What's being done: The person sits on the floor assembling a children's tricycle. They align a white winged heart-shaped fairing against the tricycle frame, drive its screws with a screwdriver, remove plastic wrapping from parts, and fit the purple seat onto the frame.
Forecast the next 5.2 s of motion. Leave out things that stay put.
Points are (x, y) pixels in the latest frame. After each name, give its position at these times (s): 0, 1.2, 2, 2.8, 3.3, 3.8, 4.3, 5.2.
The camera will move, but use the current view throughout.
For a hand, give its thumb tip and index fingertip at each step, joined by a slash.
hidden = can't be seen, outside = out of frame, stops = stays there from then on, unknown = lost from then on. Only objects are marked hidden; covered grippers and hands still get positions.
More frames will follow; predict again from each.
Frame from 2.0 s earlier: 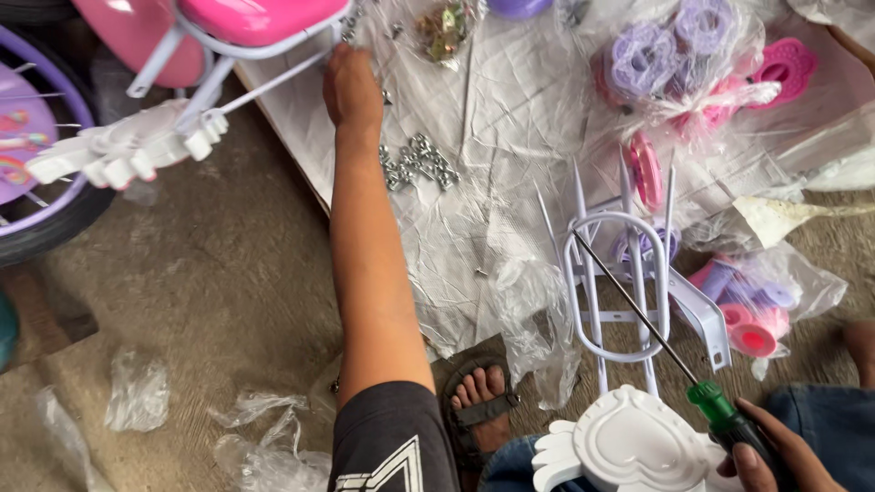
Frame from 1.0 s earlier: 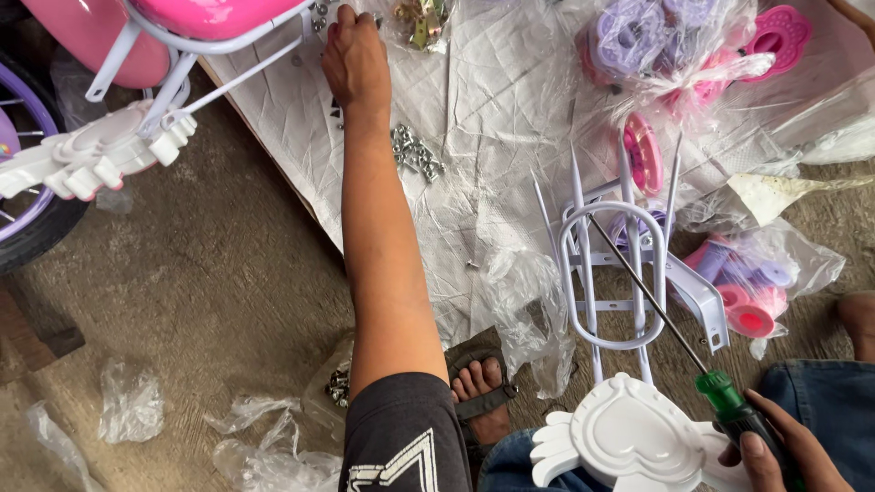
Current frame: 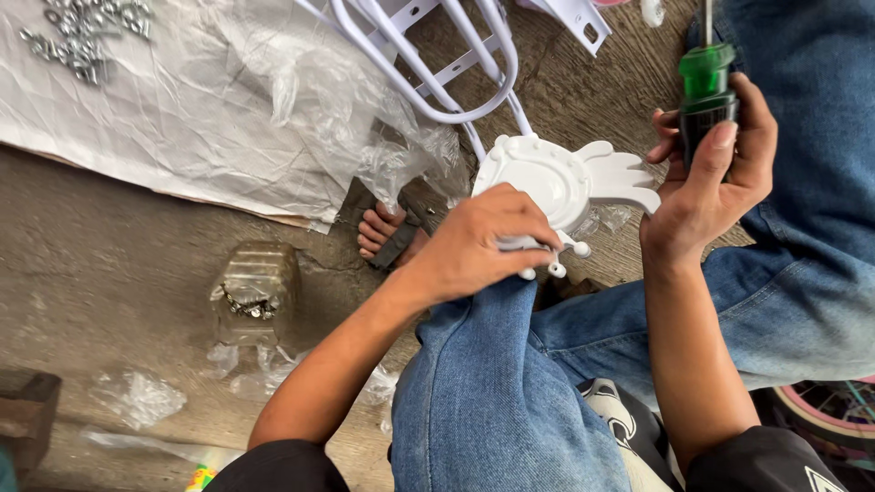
green and black handled screwdriver: (707, 71) (697, 71) (685, 77) (663, 266) (677, 279) (671, 278) (629, 261) (492, 196)
white winged heart fairing: (537, 184) (535, 192) (539, 185) (385, 114) (387, 115) (385, 115) hidden hidden
lavender metal rack frame: (431, 41) (435, 48) (398, 39) (175, 190) (222, 194) (238, 208) hidden hidden
small metal screw: (563, 247) (551, 270) hidden hidden (483, 126) (479, 129) hidden hidden
left hand: (542, 257)/(547, 242) (530, 274)/(535, 255) (516, 177)/(533, 178) (385, 152)/(359, 125) (391, 154)/(358, 123) (391, 158)/(355, 125) unknown
right hand: (732, 126)/(729, 89) (720, 129)/(714, 93) (700, 134)/(708, 90) (690, 294)/(711, 261) (699, 313)/(717, 278) (690, 313)/(708, 276) (652, 309)/(687, 257) (523, 238)/(525, 194)

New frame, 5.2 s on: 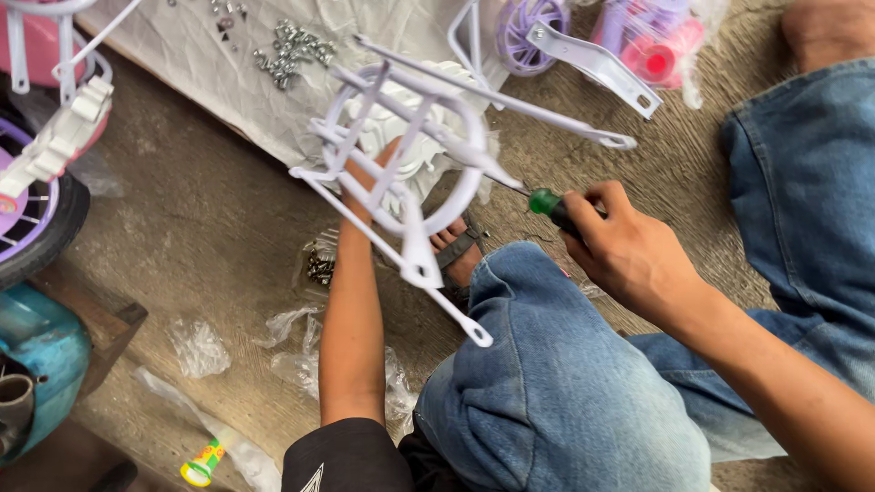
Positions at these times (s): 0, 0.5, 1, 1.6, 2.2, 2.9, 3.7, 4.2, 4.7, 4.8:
green and black handled screwdriver: (543, 202) (559, 224) (558, 221) (563, 221) (567, 219) (562, 222) (560, 221) (565, 213) (561, 222) (562, 222)
right hand: (563, 241)/(570, 205) (573, 252)/(585, 217) (572, 257)/(595, 212) (586, 261)/(599, 224) (597, 260)/(605, 227) (593, 252)/(599, 232) (594, 269)/(598, 230) (607, 262)/(611, 220) (597, 271)/(606, 229) (597, 269)/(606, 229)

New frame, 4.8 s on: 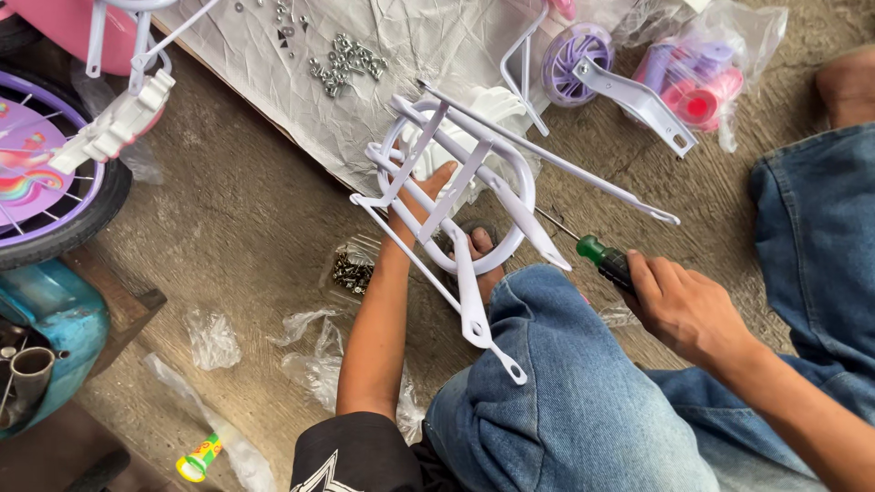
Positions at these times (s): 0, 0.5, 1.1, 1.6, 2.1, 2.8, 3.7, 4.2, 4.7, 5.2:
right hand: (623, 298)/(634, 260) (614, 302)/(631, 264) (622, 288)/(633, 257) (610, 294)/(618, 254) (602, 284)/(615, 252) (611, 289)/(617, 247) (604, 263)/(604, 257) (608, 259)/(606, 257) (608, 274)/(616, 244) (601, 290)/(612, 251)

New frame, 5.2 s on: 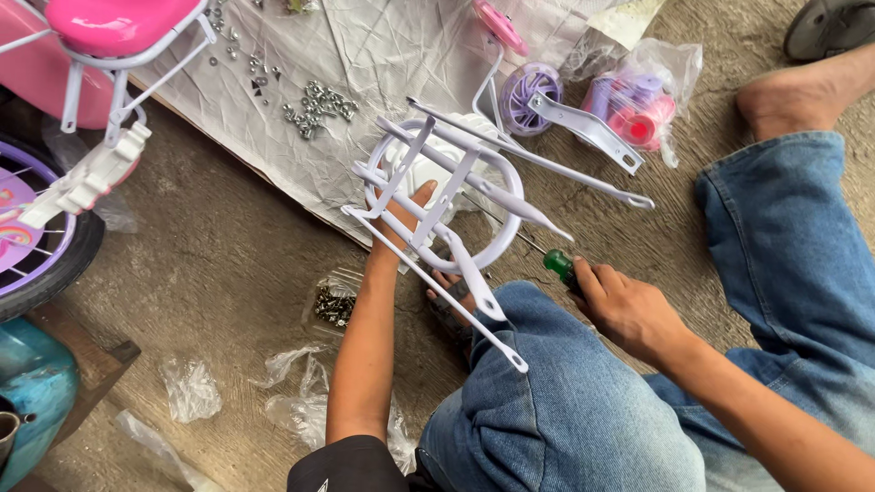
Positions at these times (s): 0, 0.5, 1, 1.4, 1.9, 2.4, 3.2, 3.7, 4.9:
green and black handled screwdriver: (556, 261) (562, 258) (562, 260) (555, 270) (641, 260) (631, 256) (614, 249) stops
white winged heart fairing: hidden hidden hidden hidden (452, 172) (523, 181) (712, 212) (689, 250) (641, 188)
lavender metal rack frame: hidden hidden hidden hidden (296, 140) (332, 197) (533, 238) (494, 280) (471, 262)
right hand: (575, 302)/(580, 264) (579, 293)/(591, 258) (574, 292)/(582, 261) (594, 267)/(566, 295) (640, 282)/(660, 265) (574, 229)/(575, 201) (746, 242)/(755, 227) (833, 294)/(759, 229) (648, 169)/(613, 158)

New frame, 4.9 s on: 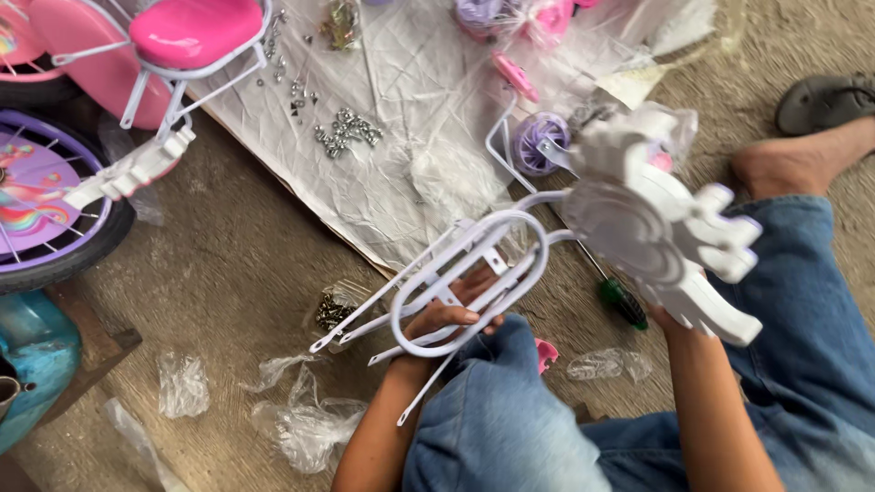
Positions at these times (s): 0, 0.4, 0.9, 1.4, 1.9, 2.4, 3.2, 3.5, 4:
white winged heart fairing: (633, 230) (494, 183) (410, 178) (446, 189) (432, 193) (361, 176) (354, 164) (395, 153) (386, 78)
lavender metal rack frame: (469, 283) (395, 280) (353, 289) (366, 293) (363, 295) (338, 295) (335, 287) (350, 280) (359, 215)
purple oval seat: hidden outside outside outside (415, 76) (448, 237) (464, 229) stops
clear plastic seat wrapper: hidden hidden hidden (391, 6) (441, 120) (472, 247) (555, 273) (705, 151) (718, 109)
left hand: (468, 320)/(500, 277) (406, 319)/(437, 286) (383, 326)/(409, 282) (383, 319)/(409, 273) (379, 328)/(403, 279) (354, 328)/(364, 278) (354, 320)/(362, 264) (368, 306)/(379, 254) (392, 225)/(368, 190)
right hand: (641, 213)/(611, 202) (464, 63)/(462, 49) (436, 97)/(433, 94) (444, 81)/(440, 64) (455, 219)/(456, 216) (505, 231)/(500, 200) (634, 215)/(630, 205) (658, 200)/(706, 175) (482, 263)/(480, 195)

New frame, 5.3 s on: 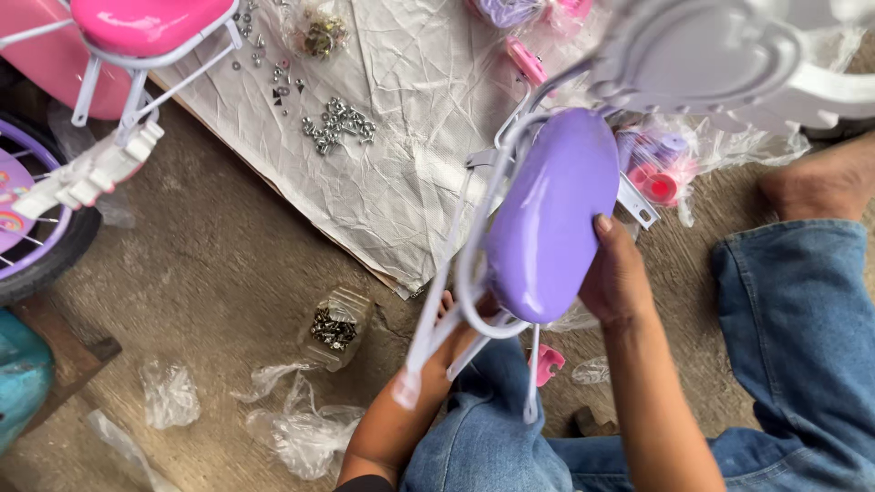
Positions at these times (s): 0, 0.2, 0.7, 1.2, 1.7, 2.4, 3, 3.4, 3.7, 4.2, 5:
white winged heart fairing: (711, 52) (764, 110) (803, 136) (516, 75) (486, 83) (486, 83) (486, 83) (486, 83) (500, 89) (463, 82) (400, 113)
lavender metal rack frame: (495, 232) (547, 227) (510, 221) (454, 210) (467, 205) (467, 205) (467, 205) (467, 205) (469, 205) (437, 221) (446, 256)
purple oval seat: (552, 215) (592, 225) (576, 215) (497, 200) (539, 222) (557, 288) (558, 271) (563, 248) (537, 233) (465, 205) (445, 211)
left hand: (543, 266)/(531, 201) (564, 267)/(557, 193) (492, 268)/(489, 198) (441, 254)/(428, 210) (467, 249)/(443, 202) (505, 192)/(498, 138) (540, 258)/(532, 220) (444, 194)/(416, 174) (452, 179)/(439, 174) (416, 182)/(409, 175) (429, 205)/(402, 193)
right hand: (601, 220)/(575, 192) (623, 228)/(588, 196) (599, 223)/(583, 192) (501, 195)/(520, 166) (556, 219)/(561, 201) (583, 273)/(576, 248) (602, 255)/(582, 248) (604, 241)/(581, 235) (577, 228)/(569, 211) (497, 180)/(494, 165) (468, 182)/(473, 162)

